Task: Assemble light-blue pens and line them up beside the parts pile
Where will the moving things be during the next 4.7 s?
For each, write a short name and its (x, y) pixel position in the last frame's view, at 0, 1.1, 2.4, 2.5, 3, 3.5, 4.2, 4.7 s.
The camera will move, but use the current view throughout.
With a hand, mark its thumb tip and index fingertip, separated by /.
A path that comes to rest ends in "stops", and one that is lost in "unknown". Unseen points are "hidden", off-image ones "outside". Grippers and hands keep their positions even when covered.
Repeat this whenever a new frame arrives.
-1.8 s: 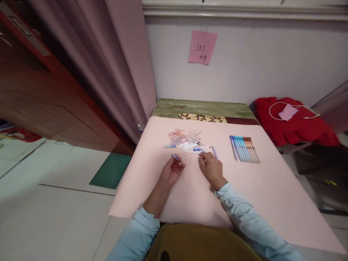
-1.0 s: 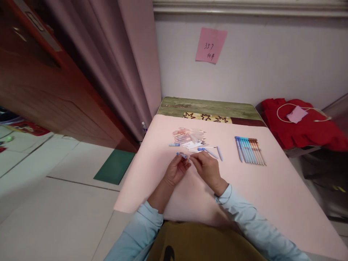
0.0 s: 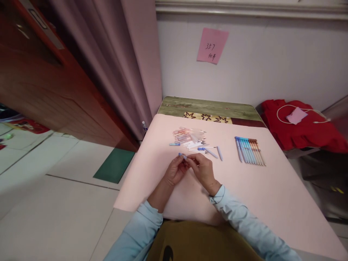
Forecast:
light-blue pen barrel: (212, 154) (212, 149) (207, 157) (206, 158) (204, 165) (204, 173) (198, 169) (196, 165)
thin white pen refill: (197, 152) (197, 152) (197, 151) (196, 155) (191, 160) (191, 162) (189, 161) (189, 159)
right hand: (188, 159)/(187, 159) (215, 152)/(216, 150) (205, 154)/(204, 154) (202, 157)/(202, 158) (204, 169)/(202, 168) (206, 177)/(206, 181) (200, 173)/(199, 176) (197, 169)/(195, 170)

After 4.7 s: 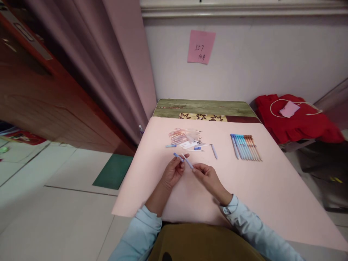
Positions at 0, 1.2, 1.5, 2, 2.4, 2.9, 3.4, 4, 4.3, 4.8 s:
light-blue pen upper section: (178, 157) (178, 157) (178, 157) (178, 157) (180, 156) (181, 156) (180, 156) (182, 156) (183, 158) (186, 154)
light-blue pen barrel: (190, 165) (194, 164) (193, 164) (189, 165) (192, 165) (191, 166) (190, 166) (189, 169) (190, 171) (184, 170)
left hand: (180, 158)/(182, 157) (183, 159)/(183, 158) (182, 159)/(183, 158) (183, 158)/(183, 158) (184, 159)/(184, 158) (185, 159)/(185, 159) (187, 160)/(187, 160) (187, 161)/(187, 163) (189, 164)/(189, 165) (185, 157)/(187, 160)
right hand: (193, 169)/(192, 170) (197, 166)/(197, 164) (195, 166)/(195, 165) (193, 165)/(193, 167) (195, 166)/(197, 174) (195, 167)/(197, 176) (192, 170)/(195, 173) (190, 174)/(194, 174) (190, 176)/(193, 180) (204, 150)/(203, 149)

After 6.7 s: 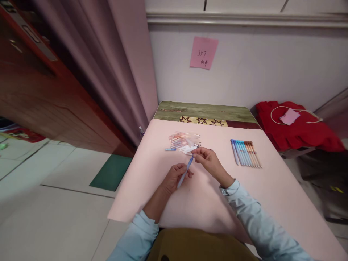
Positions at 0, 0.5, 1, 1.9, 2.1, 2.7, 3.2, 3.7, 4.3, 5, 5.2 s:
light-blue pen upper section: (190, 163) (192, 164) (183, 158) (217, 141) (231, 140) (229, 142) stops
light-blue pen barrel: (182, 179) (185, 183) (187, 174) (218, 154) (232, 151) (230, 149) (232, 152) (234, 156) stops
small blue pen cap: (193, 156) (194, 158) (181, 151) (218, 134) (231, 134) (229, 138) stops
left hand: (188, 167)/(187, 173) (190, 170)/(191, 174) (185, 165)/(186, 164) (182, 160)/(187, 158) (183, 160)/(187, 158) (182, 160)/(186, 159) (183, 161)/(187, 159) (182, 160)/(186, 159) (186, 162)/(186, 164) (193, 157)/(195, 158) (191, 157)/(194, 158)
right hand: (193, 155)/(192, 153) (195, 158)/(192, 156) (191, 172)/(192, 171) (220, 158)/(220, 160) (235, 155)/(235, 156) (236, 154)/(235, 155) (230, 150)/(231, 154) (213, 151)/(211, 150) (225, 150)/(222, 151) (217, 155)/(216, 154) (219, 155)/(215, 153)

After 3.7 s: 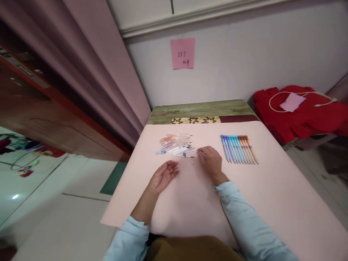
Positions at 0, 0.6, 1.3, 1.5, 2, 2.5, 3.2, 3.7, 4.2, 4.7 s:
light-blue pen barrel: (203, 155) (203, 155) (203, 153) (203, 153) (202, 156) (199, 159) (190, 162) (205, 155) (210, 158) (210, 158)
light-blue pen upper section: (161, 152) (161, 152) (161, 152) (161, 152) (161, 152) (161, 152) (161, 152) (162, 155) (173, 155) (170, 153)
left hand: (167, 164)/(172, 162) (170, 166)/(170, 168) (180, 159)/(183, 161) (178, 160)/(181, 161) (178, 159)/(181, 161) (180, 160)/(180, 158) (176, 158)/(179, 153) (161, 157)/(163, 155) (171, 155)/(171, 155) (169, 154)/(169, 150)
right hand: (200, 152)/(198, 151) (212, 149)/(211, 151) (204, 156)/(204, 154) (205, 156)/(201, 153) (204, 158)/(199, 155) (200, 161)/(196, 158) (193, 163)/(192, 161) (206, 156)/(205, 155) (193, 163)/(193, 164) (193, 164)/(193, 164)

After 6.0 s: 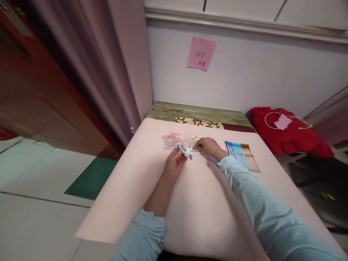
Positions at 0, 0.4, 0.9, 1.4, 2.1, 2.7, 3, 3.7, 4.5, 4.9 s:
light-blue pen upper section: (182, 149) (181, 149) (183, 150) (184, 150) (189, 153) (194, 157) (184, 150) (189, 153) (196, 159) (186, 152)
left hand: (183, 150)/(182, 147) (183, 150)/(182, 147) (183, 149)/(182, 147) (183, 149)/(183, 148) (190, 154)/(190, 153) (194, 157)/(194, 157) (181, 151)/(183, 150) (189, 154)/(190, 153) (196, 159)/(196, 159) (182, 151)/(183, 150)
right hand: (200, 147)/(198, 148) (204, 146)/(203, 147) (208, 157)/(206, 158) (209, 161)/(208, 162) (203, 160)/(204, 161) (200, 163)/(204, 165) (214, 155)/(213, 157) (207, 158)/(207, 159) (200, 164)/(203, 163) (216, 153)/(214, 156)

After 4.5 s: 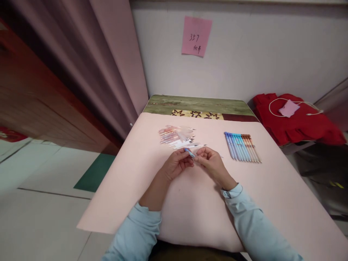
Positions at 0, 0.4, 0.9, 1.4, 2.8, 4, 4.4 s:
light-blue pen barrel: (219, 156) (219, 156) (219, 156) hidden (209, 149) (204, 150) (206, 155)
light-blue pen upper section: (190, 152) (181, 145) (176, 144) (184, 147) (176, 144) (172, 143) (166, 142)
left hand: (190, 153)/(191, 152) (176, 145)/(178, 144) (173, 143)/(176, 140) (181, 147)/(184, 146) (178, 145)/(178, 143) (173, 144)/(173, 142) (166, 141)/(167, 143)
right hand: (194, 158)/(198, 157) (211, 146)/(210, 149) (189, 155)/(188, 148) (196, 155)/(195, 149) (211, 152)/(211, 153) (210, 155)/(209, 154) (211, 157)/(209, 156)

